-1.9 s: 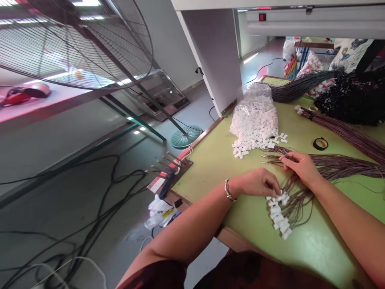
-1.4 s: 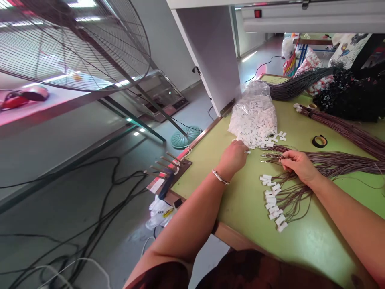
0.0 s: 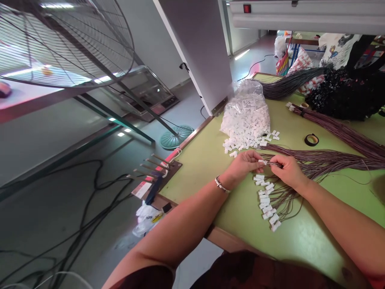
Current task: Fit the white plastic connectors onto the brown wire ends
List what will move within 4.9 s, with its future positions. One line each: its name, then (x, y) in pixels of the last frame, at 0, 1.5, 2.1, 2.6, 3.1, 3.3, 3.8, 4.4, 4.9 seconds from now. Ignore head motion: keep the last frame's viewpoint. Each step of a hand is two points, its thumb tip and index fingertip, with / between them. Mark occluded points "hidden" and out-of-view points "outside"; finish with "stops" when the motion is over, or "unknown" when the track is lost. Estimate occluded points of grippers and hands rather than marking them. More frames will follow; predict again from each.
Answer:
white plastic connector: (262, 162) (265, 164) (264, 188) (260, 177) stops
white plastic connector: hidden (234, 154) (234, 154) (238, 153) (258, 157) (260, 158) stops
left hand: (267, 165)/(261, 162) (270, 167)/(264, 164) (262, 179)/(263, 181) (238, 154)/(238, 154) (256, 157)/(257, 155) (261, 160)/(261, 157) (263, 162)/(265, 160) (266, 163)/(265, 162) (266, 163)/(264, 161)
right hand: (272, 166)/(271, 169) (274, 167)/(274, 168) (272, 159)/(270, 158) (272, 160)/(269, 162) (271, 159)/(269, 162) (272, 159)/(273, 164) (272, 159)/(274, 164) (274, 160)/(269, 160) (274, 163)/(270, 163)

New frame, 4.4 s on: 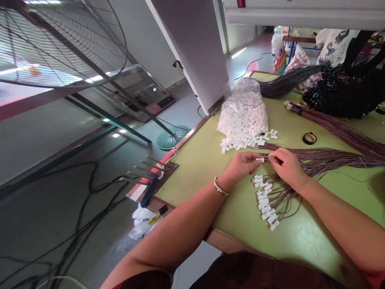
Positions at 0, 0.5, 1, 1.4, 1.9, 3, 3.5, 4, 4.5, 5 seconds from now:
bundle of brown wires: (314, 161) (314, 161) (314, 161) (315, 161) (320, 158) stops
white plastic connector: (260, 160) (260, 160) (263, 162) (262, 164) (268, 189) (269, 187) hidden hidden hidden hidden
white plastic connector: hidden hidden (246, 154) (246, 154) (246, 154) (246, 154) (246, 154) (246, 153) (254, 155) (267, 158)
left hand: (264, 162)/(263, 161) (264, 162)/(262, 161) (264, 163)/(265, 164) (263, 166)/(264, 166) (267, 184)/(272, 189) (275, 156)/(273, 161) (272, 157)/(271, 166) (247, 155)/(249, 154) (253, 156)/(258, 154) (266, 156)/(264, 153)
right hand: (272, 159)/(267, 159) (272, 162)/(268, 162) (270, 163)/(269, 163) (269, 160)/(271, 164) (274, 149)/(273, 153) (275, 150)/(274, 154) (275, 163)/(279, 165) (278, 157)/(279, 161) (280, 162)/(283, 166) (282, 161)/(288, 166)

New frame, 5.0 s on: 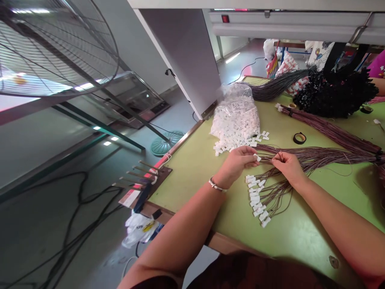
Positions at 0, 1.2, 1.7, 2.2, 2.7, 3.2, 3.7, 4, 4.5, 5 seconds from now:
white plastic connector: (257, 158) (264, 161) (268, 165) (266, 188) (261, 181) stops
white plastic connector: hidden hidden hidden hidden (218, 150) (244, 152) (258, 162) (262, 163) (263, 165) (258, 168)
left hand: (257, 157)/(255, 154) (268, 162)/(266, 163) (270, 166)/(267, 166) (264, 181)/(265, 184) (217, 155)/(216, 155) (244, 153)/(243, 153) (259, 160)/(258, 161) (259, 164)/(260, 165) (262, 165)/(261, 165) (259, 169)/(258, 172)
right hand: (272, 161)/(278, 165) (272, 163)/(272, 167) (273, 167)/(272, 169) (273, 160)/(272, 159) (270, 160)/(269, 162) (266, 160)/(269, 165) (268, 161)/(272, 168) (267, 163)/(272, 169) (266, 165)/(270, 172) (267, 161)/(268, 167)

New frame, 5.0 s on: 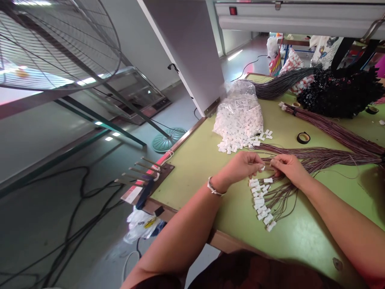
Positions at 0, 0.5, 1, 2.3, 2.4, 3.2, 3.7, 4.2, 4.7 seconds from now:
white plastic connector: (262, 168) (256, 178) (250, 190) stops
white plastic connector: hidden hidden (228, 150) (259, 160) (258, 160) (261, 167) (262, 167) (259, 170) (253, 178)
left hand: (263, 169)/(262, 171) (263, 176)/(260, 183) (232, 150)/(229, 150) (262, 161)/(259, 159) (262, 163)/(260, 160) (267, 171)/(263, 167) (269, 169)/(265, 167) (263, 173)/(261, 170) (238, 148)/(236, 153)
right hand: (271, 160)/(272, 167) (267, 159)/(267, 162) (266, 161)/(266, 164) (271, 164)/(271, 170) (271, 164)/(270, 169) (271, 170)/(269, 174) (270, 169)/(270, 173) (270, 168)/(272, 172) (278, 162)/(269, 158)

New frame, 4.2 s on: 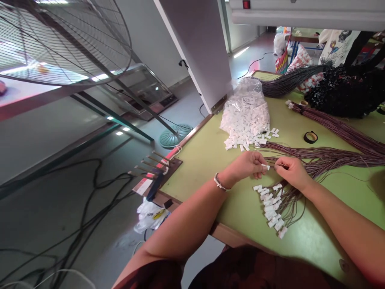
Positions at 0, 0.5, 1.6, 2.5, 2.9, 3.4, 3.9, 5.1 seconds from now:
white plastic connector: (266, 167) (260, 175) (260, 175) (260, 175) hidden hidden hidden hidden
white plastic connector: hidden (241, 146) (269, 160) (272, 165) (273, 168) (259, 175) stops
white plastic connector: hidden hidden hidden hidden hidden (246, 143) (246, 141) (270, 160)
left hand: (269, 170)/(267, 168) (245, 145)/(242, 150) (270, 160)/(267, 157) (276, 168)/(274, 166) (275, 170)/(276, 170) (251, 144)/(245, 147) (248, 145)/(250, 141) (270, 162)/(270, 160)
right hand: (277, 166)/(278, 170) (285, 160)/(275, 156) (280, 165)/(279, 168) (281, 169)/(278, 172) (280, 170)/(280, 174) (278, 162)/(275, 161) (278, 162)/(277, 166) (281, 166)/(281, 169)

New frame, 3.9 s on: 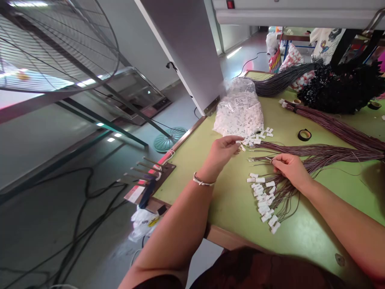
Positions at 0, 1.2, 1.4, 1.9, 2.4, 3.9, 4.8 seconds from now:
white plastic connector: (239, 142) (264, 160) (265, 162) (269, 165) (269, 168) (255, 183) (255, 183)
left hand: (242, 145)/(244, 142) (264, 162)/(264, 160) (266, 164)/(265, 161) (269, 166)/(268, 165) (269, 169)/(269, 169) (249, 164)/(252, 166) (238, 151)/(235, 151)
right hand: (272, 161)/(272, 165) (276, 165)/(275, 168) (276, 167)/(275, 170) (275, 167)/(275, 171) (274, 170)/(275, 173) (260, 167)/(262, 169) (265, 157)/(269, 161)

